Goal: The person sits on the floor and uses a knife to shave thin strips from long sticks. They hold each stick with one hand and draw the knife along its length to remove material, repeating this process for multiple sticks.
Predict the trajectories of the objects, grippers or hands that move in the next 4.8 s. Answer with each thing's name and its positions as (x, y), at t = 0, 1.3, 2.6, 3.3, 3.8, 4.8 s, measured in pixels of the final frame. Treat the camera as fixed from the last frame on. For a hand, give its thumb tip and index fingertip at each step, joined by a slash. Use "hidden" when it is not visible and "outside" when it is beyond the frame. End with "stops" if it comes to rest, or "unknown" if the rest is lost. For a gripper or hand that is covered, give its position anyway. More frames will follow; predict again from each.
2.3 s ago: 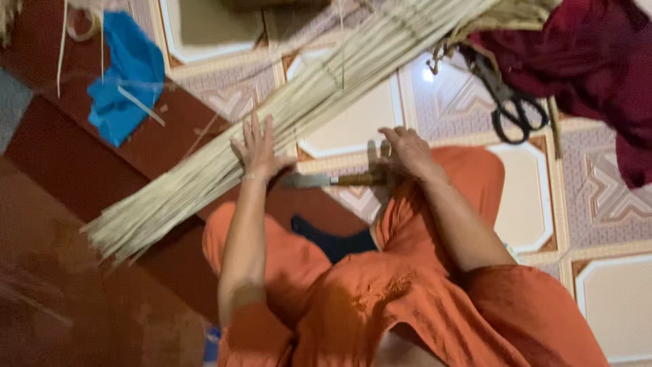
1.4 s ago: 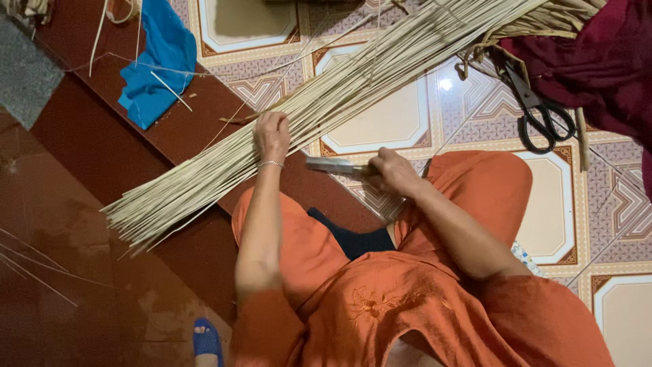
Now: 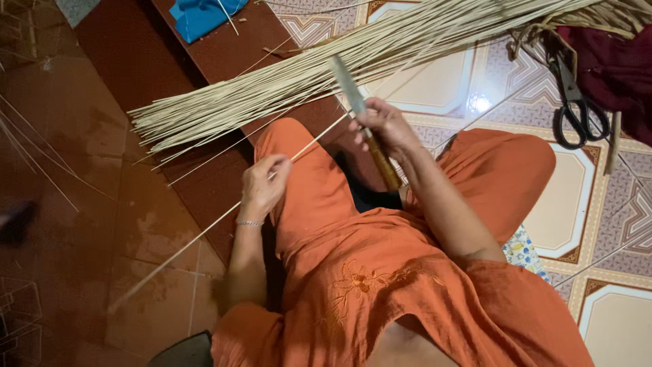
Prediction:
knife with wooden handle: (365, 122) (354, 157) (343, 178) (372, 145) (296, 168) (262, 222)
long thin pale stick: (301, 153) (291, 184) (269, 219) (271, 252) (216, 237) (210, 298)
left hand: (287, 160)/(286, 156) (310, 170)/(310, 168) (314, 171)/(313, 170) (282, 230)/(286, 230) (243, 201)/(243, 202) (219, 265)/(217, 260)
right hand: (356, 113)/(356, 109) (346, 149)/(346, 146) (336, 168)/(334, 164) (373, 124)/(373, 130) (291, 159)/(278, 149) (252, 221)/(229, 208)

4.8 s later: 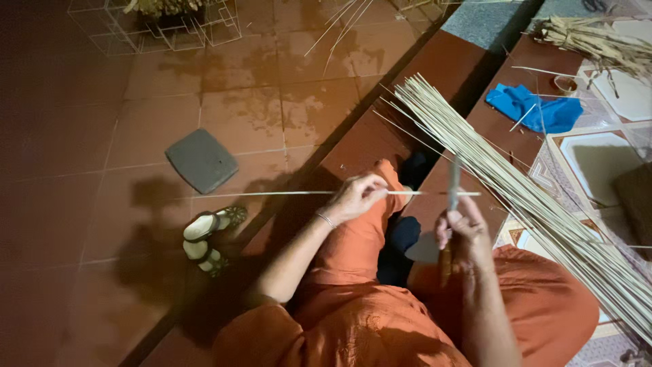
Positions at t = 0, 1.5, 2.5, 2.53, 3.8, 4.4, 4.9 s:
long thin pale stick: (351, 193) (347, 151) (339, 153) (339, 153) (332, 154) (335, 156) (335, 158)
left hand: (383, 192)/(382, 189) (427, 186)/(421, 185) (433, 191)/(430, 191) (433, 191)/(431, 191) (435, 181)/(432, 180) (436, 183)/(433, 184) (436, 186)/(435, 187)
right hand: (450, 211)/(448, 190) (458, 205)/(438, 202) (469, 202)/(458, 192) (470, 202)/(460, 191) (460, 191)/(443, 181) (465, 197)/(449, 188) (463, 198)/(447, 194)

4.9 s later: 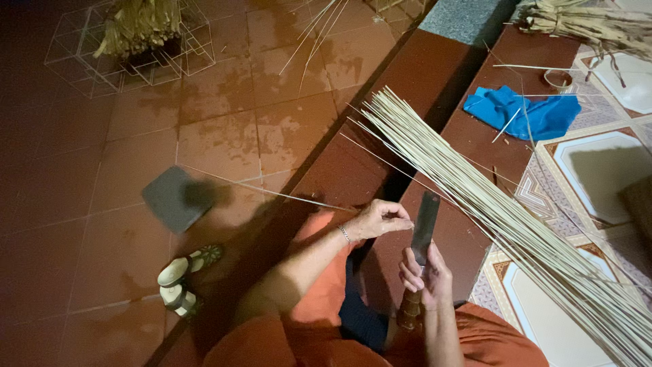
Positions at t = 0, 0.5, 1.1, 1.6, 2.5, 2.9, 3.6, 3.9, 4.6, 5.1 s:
knife with wooden handle: (420, 261) (418, 261) (418, 262) (415, 262) (418, 261) (417, 261) (417, 261) (417, 262) (413, 260) (434, 252)
long thin pale stick: (301, 200) (300, 199) (298, 201) (299, 200) (299, 199) (298, 199) (298, 200) (297, 198) (306, 198) (312, 193)
right hand: (433, 243)/(416, 238) (432, 245)/(415, 237) (432, 245)/(413, 236) (430, 246)/(413, 235) (433, 244)/(415, 237) (431, 244)/(413, 233) (430, 246)/(414, 234) (432, 248)/(414, 235) (427, 246)/(412, 233) (451, 240)/(434, 234)

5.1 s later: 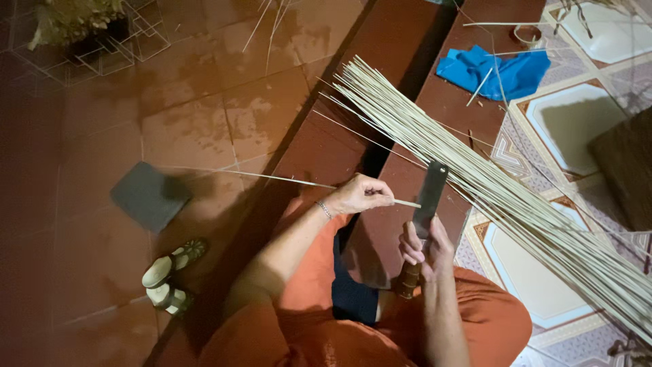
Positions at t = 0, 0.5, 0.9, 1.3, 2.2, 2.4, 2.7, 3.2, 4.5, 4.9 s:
knife with wooden handle: (422, 230) (420, 231) (411, 236) (437, 235) (414, 237) (429, 236) (437, 236) (423, 236) (411, 238) (436, 241)
long thin pale stick: (295, 180) (306, 185) (300, 191) (312, 177) (345, 195) (366, 195) (383, 197) (388, 204) (396, 209) (391, 203)
left hand: (390, 202)/(391, 203) (395, 205)/(394, 205) (400, 212)/(397, 211) (394, 198)/(389, 198) (410, 213)/(403, 212) (407, 212)/(405, 207) (402, 204)/(400, 204) (403, 210)/(401, 210) (406, 213)/(398, 211) (401, 206)/(383, 205)
right hand: (438, 216)/(421, 212) (437, 219)/(409, 204) (425, 220)/(407, 216) (457, 219)/(422, 204) (429, 221)/(410, 219) (445, 220)/(423, 217) (459, 222)/(422, 207) (442, 223)/(412, 211) (425, 221)/(409, 221) (456, 225)/(427, 209)

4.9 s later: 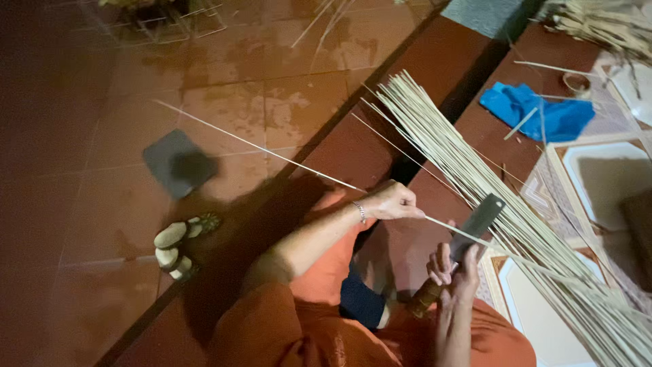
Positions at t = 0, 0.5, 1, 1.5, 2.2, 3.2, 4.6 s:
knife with wooden handle: (455, 257) (434, 258) (453, 258) (460, 252) (472, 241) (513, 249) (460, 244)
long thin pale stick: (413, 213) (419, 221) (419, 215) (433, 213) (487, 225) (504, 216) (480, 222)
left hand: (422, 217)/(404, 214) (432, 233)/(415, 226) (426, 221)/(407, 216) (433, 217)/(422, 212) (492, 219)/(496, 213) (395, 91)/(402, 96) (489, 205)/(479, 209)
right hand: (479, 245)/(450, 225) (455, 241)/(429, 247) (475, 242)/(444, 233) (482, 238)/(458, 226) (490, 223)/(471, 223) (539, 235)/(512, 220) (476, 223)/(461, 234)

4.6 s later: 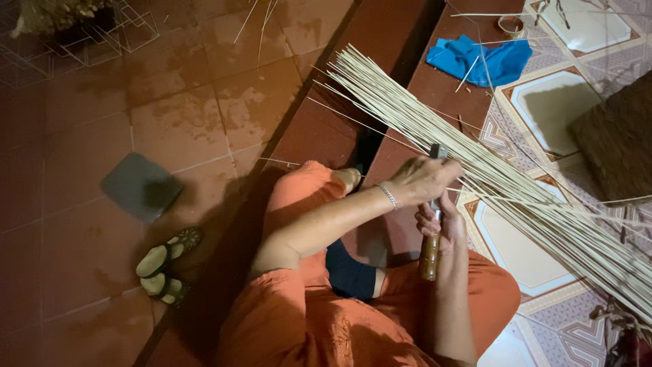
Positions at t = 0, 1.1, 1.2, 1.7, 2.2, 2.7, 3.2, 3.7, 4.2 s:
knife with wooden handle: (434, 212) (439, 207) (437, 207) (432, 207) (442, 207) (437, 205) (392, 202) (300, 320) (306, 287)
long thin pale stick: (448, 188) (444, 183) (445, 184) (443, 189) (440, 186) (442, 185) (414, 189) (259, 302) (278, 273)
left hand: (453, 170)/(445, 176) (409, 178)/(408, 177) (409, 179)/(408, 178) (409, 180)/(406, 180) (403, 176)/(399, 176) (400, 176)/(398, 177) (345, 175)/(340, 173) (235, 279)/(227, 263) (252, 243)/(247, 222)
right hand: (445, 190)/(432, 203) (461, 189)/(431, 182) (457, 191)/(428, 180) (450, 195)/(421, 183) (463, 196)/(432, 178) (457, 193)/(424, 182) (412, 196)/(385, 191) (331, 316)/(301, 310) (350, 304)/(324, 293)

